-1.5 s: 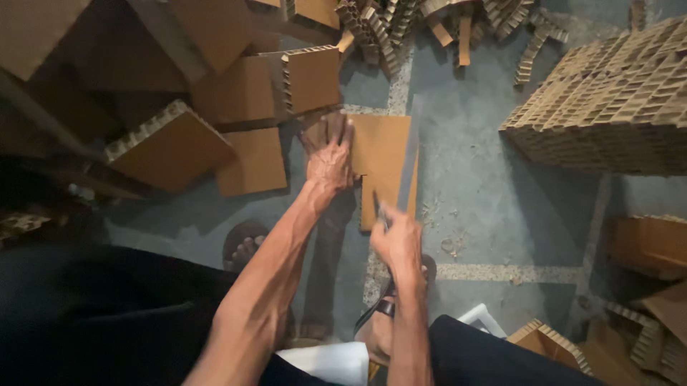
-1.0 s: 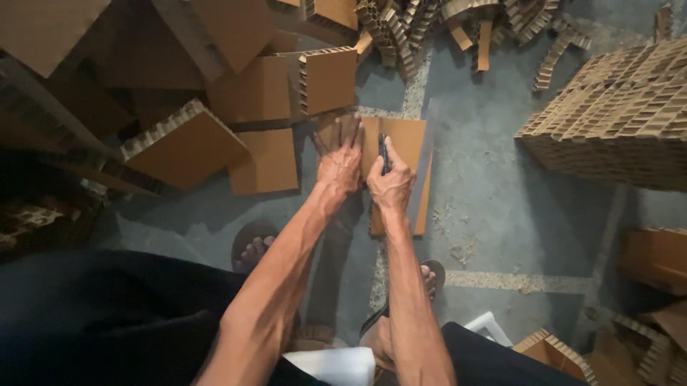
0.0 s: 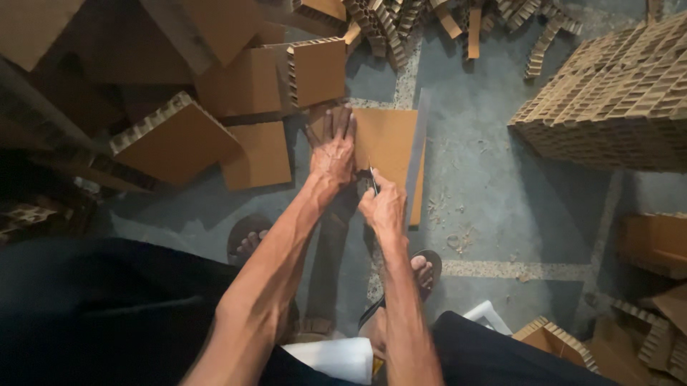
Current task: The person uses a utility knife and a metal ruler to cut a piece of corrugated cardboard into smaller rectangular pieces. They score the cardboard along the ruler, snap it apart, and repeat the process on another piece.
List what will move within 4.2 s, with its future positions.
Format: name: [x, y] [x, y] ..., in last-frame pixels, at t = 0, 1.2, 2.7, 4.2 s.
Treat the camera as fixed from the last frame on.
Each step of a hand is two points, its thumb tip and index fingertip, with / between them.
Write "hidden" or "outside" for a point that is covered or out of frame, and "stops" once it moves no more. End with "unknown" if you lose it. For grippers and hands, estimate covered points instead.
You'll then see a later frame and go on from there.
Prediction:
L-shaped honeycomb cardboard piece: [380, 148] [375, 190] stops
metal ruler: [416, 155] [407, 165] [400, 146] [406, 162]
black utility knife with blue end: [374, 182] [405, 240] [394, 182] [416, 238]
left hand: [349, 171]/[350, 115] [359, 228]/[313, 182] [358, 274]/[364, 202] [362, 276]/[367, 203]
right hand: [370, 191]/[377, 171] [384, 230]/[388, 226] [391, 183]/[402, 166] [410, 234]/[414, 230]

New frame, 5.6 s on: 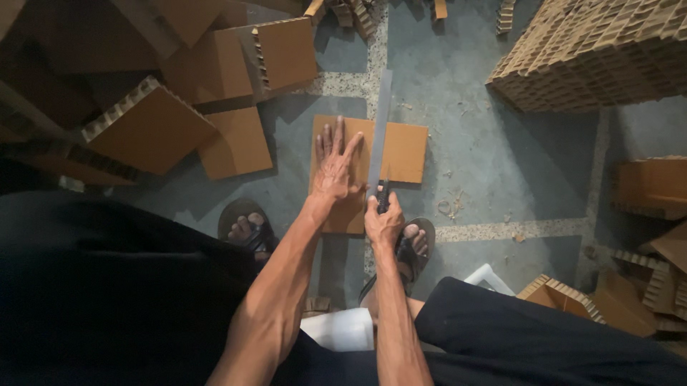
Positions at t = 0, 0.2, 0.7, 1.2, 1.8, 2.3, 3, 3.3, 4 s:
black utility knife with blue end: [383, 198] [384, 199] [383, 199] [382, 198] [386, 198] [387, 155] [385, 152] [388, 175] [381, 200]
left hand: [364, 191]/[359, 132] [363, 191]/[359, 133] [362, 191]/[359, 133] [363, 190]/[374, 139] [368, 176]/[374, 135] [371, 171]/[376, 139] [363, 164]/[376, 139] [374, 174]/[376, 138] [363, 191]/[370, 145]
right hand: [373, 198]/[381, 191] [372, 198]/[381, 193] [372, 198]/[380, 193] [371, 199]/[379, 190] [379, 192]/[382, 195] [384, 161]/[395, 143] [384, 150]/[390, 136] [384, 170]/[391, 154] [371, 201]/[384, 198]

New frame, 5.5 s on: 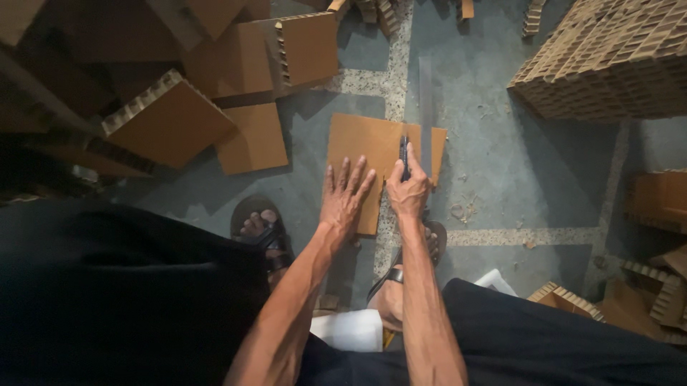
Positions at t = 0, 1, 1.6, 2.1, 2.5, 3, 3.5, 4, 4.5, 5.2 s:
black utility knife with blue end: [404, 157] [401, 166] [397, 183] [404, 188] [398, 159] [393, 158] [395, 149] [395, 152] [390, 169] [426, 190]
right hand: [401, 163]/[411, 146] [397, 172]/[403, 159] [398, 191]/[404, 176] [404, 192]/[404, 179] [395, 160]/[406, 141] [390, 161]/[401, 141] [392, 154]/[402, 135] [391, 152]/[401, 130] [387, 174]/[395, 155] [412, 187]/[424, 191]

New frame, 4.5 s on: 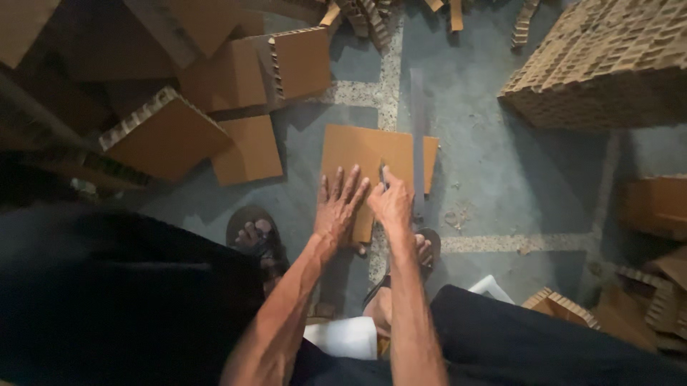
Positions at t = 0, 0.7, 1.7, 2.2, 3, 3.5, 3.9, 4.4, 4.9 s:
L-shaped honeycomb cardboard piece: [369, 168] [369, 171] [408, 147] [384, 215] [375, 232] [375, 241] [405, 239] [400, 226] [375, 211]
metal ruler: [418, 140] [416, 133] [488, 170] stops
black utility knife with blue end: [383, 178] [420, 199] [447, 195] stops
left hand: [359, 254]/[365, 179] [359, 253]/[365, 179] [417, 229]/[391, 146] [371, 182]/[356, 154] [353, 196]/[341, 162] [366, 210]/[365, 171] [382, 195]/[396, 196] [384, 198]/[396, 193] [358, 195]/[343, 163]
right hand: [379, 183]/[388, 165] [406, 196]/[417, 199] [422, 198]/[432, 174] [484, 224]/[475, 188] [447, 231]/[470, 194] [398, 285]/[402, 237] [573, 235]/[461, 252] [517, 204]/[445, 190] outside/[510, 298]

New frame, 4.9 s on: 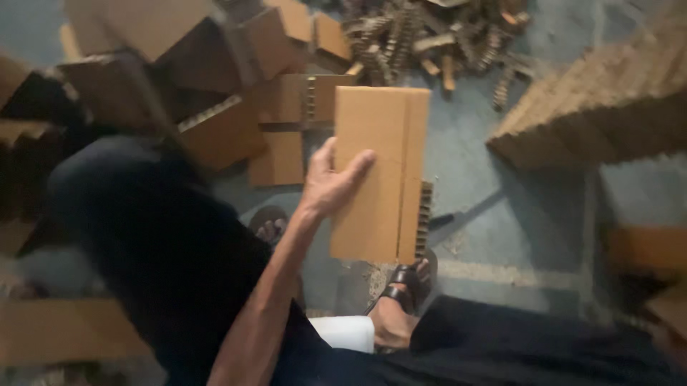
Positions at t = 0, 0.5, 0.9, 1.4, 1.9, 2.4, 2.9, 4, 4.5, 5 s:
L-shaped honeycomb cardboard piece: [380, 175] [374, 171] [369, 170] [380, 173] [380, 177] [399, 179] [395, 191] [403, 224] [399, 210] [390, 212]
narrow honeycomb cardboard strip: hidden hidden hidden hidden hidden hidden hidden [403, 184] [409, 150] [405, 153]
left hand: [369, 156]/[360, 141] [362, 151]/[347, 131] [359, 150]/[346, 133] [369, 154]/[356, 136] [373, 159]/[357, 139] [389, 169]/[379, 150] [389, 177]/[386, 153] [403, 227]/[378, 210] [385, 208]/[391, 179] [385, 208]/[391, 181]
right hand: [486, 233]/[458, 187] [311, 186]/[317, 168] [320, 190]/[324, 172] [334, 187]/[334, 168] [352, 184]/[349, 163] [446, 153]/[432, 154] [473, 174]/[433, 152] [417, 149]/[425, 172] [444, 170]/[436, 171] [412, 171]/[417, 181]

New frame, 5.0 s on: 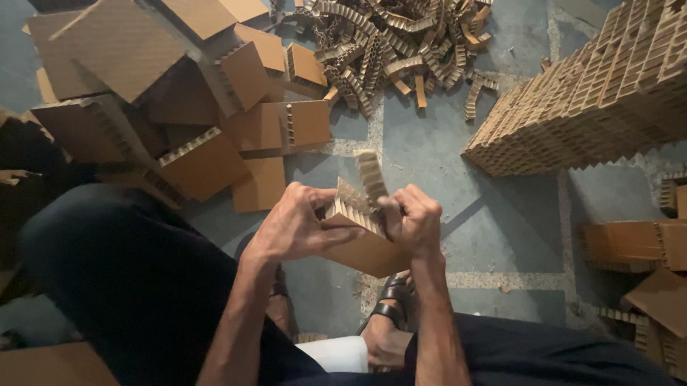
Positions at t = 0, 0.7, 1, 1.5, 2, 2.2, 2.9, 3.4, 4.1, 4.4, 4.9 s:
L-shaped honeycomb cardboard piece: [363, 236] [365, 227] [364, 230] [352, 253] [356, 224] [360, 216] [360, 211] [347, 231] [362, 207] [353, 195] [362, 205]
narrow honeycomb cardboard strip: [371, 179] [318, 176] [318, 176] [318, 176] [318, 176] [318, 176] [318, 176] [318, 176] [318, 176] hidden hidden
narrow honeycomb cardboard strip: hidden [401, 198] [411, 198] [448, 163] [400, 131] [400, 131] [400, 131] [400, 131] [400, 131] [400, 131] hidden
short honeycomb cardboard strip: hidden hidden hidden hidden hidden hidden hidden [374, 204] [471, 209] [450, 140] hidden
left hand: [356, 234]/[360, 207] [350, 226]/[353, 196] [350, 233]/[355, 204] [342, 246]/[342, 219] [350, 191]/[310, 149] [354, 199]/[355, 197] [368, 206]/[345, 208] [370, 235]/[348, 219] [359, 223]/[356, 177] [338, 204]/[332, 156] [335, 213]/[341, 169]
right hand: [382, 194]/[389, 202] [415, 195]/[414, 202] [434, 185]/[416, 196] [477, 149]/[481, 130] [384, 205]/[390, 172] [400, 192]/[400, 176] [401, 180]/[433, 166] [363, 197]/[378, 183] [493, 183]/[463, 202] [516, 183]/[492, 155] [406, 230]/[388, 207]

